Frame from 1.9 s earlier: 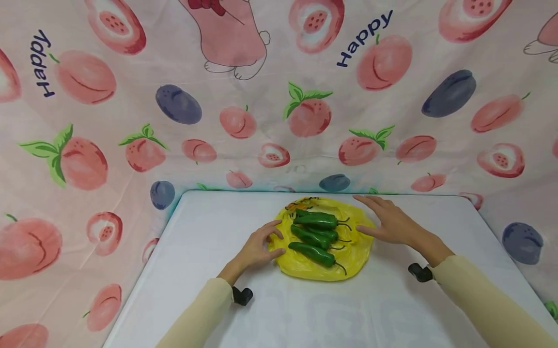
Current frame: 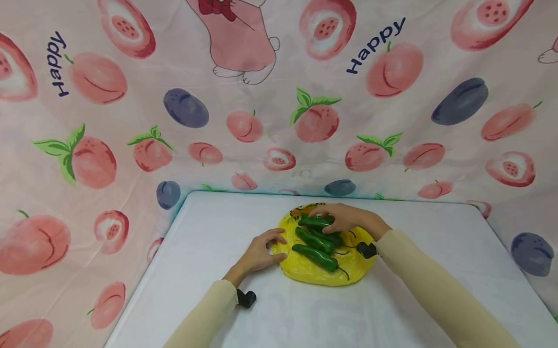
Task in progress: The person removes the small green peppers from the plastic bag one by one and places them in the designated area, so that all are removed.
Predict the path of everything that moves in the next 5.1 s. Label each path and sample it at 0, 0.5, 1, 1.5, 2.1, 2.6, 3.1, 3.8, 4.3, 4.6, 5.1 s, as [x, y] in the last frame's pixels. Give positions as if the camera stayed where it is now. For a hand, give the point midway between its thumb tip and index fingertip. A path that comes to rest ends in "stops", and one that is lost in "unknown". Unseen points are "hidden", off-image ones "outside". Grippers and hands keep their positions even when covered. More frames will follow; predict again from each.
small green pepper: [317, 222] [317, 223] [317, 223] [320, 220] [328, 217] [340, 216] [351, 215] [361, 214] [372, 212] [378, 210] [387, 211]
right hand: [317, 224] [316, 225] [316, 226] [318, 222] [329, 219] [341, 219] [350, 217] [359, 214] [369, 212] [376, 211] [384, 210]

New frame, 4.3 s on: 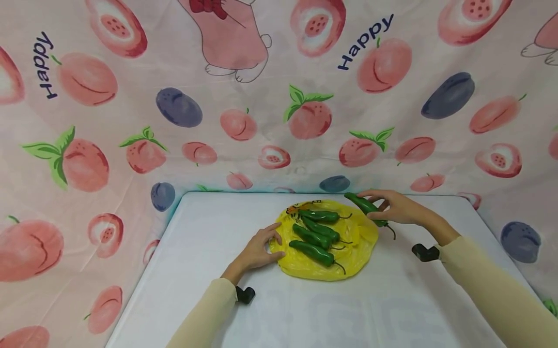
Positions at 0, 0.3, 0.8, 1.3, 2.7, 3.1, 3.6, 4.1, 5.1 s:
small green pepper: [366, 207] [367, 205] [369, 203] [376, 206] [386, 213] [389, 214] [392, 216] [395, 219] [391, 216]
right hand: [363, 207] [370, 205] [378, 205] [384, 206] [386, 211] [386, 212] [385, 213] [386, 213] [394, 213]

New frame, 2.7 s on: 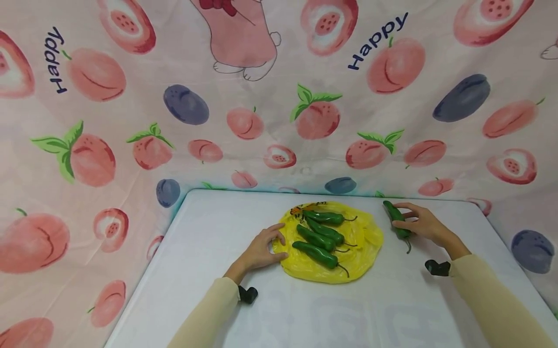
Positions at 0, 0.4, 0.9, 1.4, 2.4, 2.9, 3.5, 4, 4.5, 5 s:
small green pepper: [397, 218] [400, 220] [402, 222] stops
right hand: [393, 214] [392, 215] [392, 216] [393, 217] [401, 217] [398, 214] [385, 210] [371, 208] [354, 209] [336, 210]

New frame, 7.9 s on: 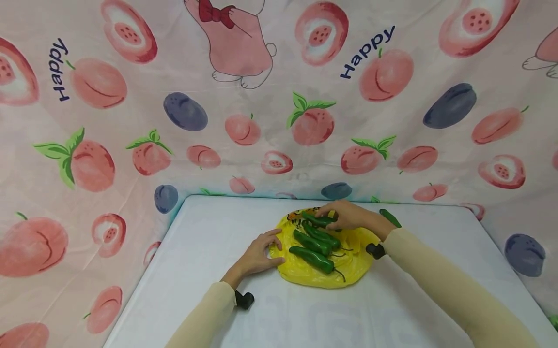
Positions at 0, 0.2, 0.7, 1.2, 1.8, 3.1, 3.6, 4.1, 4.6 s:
small green pepper: [319, 219] [319, 219] [318, 214] [316, 212] [325, 210] [378, 208] [395, 208] [411, 211] [414, 216]
right hand: [321, 224] [321, 223] [320, 216] [318, 214] [327, 212] [378, 209] [397, 209] [411, 211] [415, 214]

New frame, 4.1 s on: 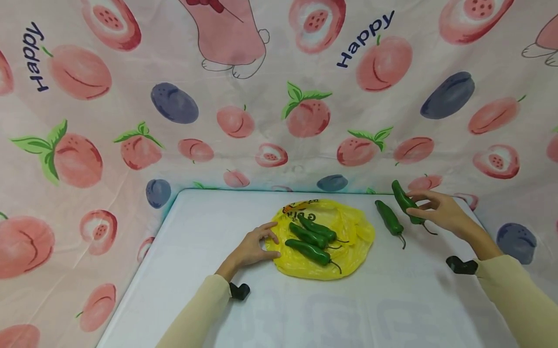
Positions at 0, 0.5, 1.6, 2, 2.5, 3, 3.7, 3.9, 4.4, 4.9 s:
small green pepper: [406, 203] [412, 208] [408, 215] [407, 215] [407, 215] stops
right hand: [406, 203] [411, 206] [405, 213] [403, 213] [403, 213] [403, 215] [407, 215] [408, 214] [405, 205] [396, 196]

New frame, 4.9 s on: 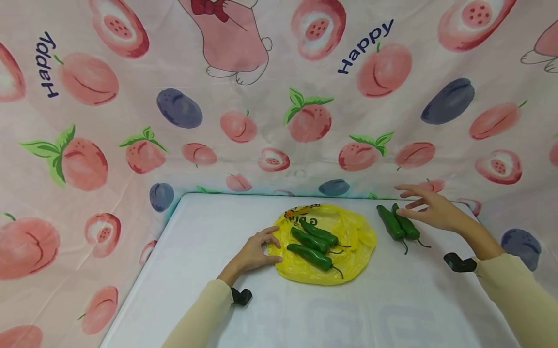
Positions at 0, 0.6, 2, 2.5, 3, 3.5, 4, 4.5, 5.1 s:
right hand: [397, 200] [379, 195] [337, 205] [325, 213] [321, 222] [319, 229] stops

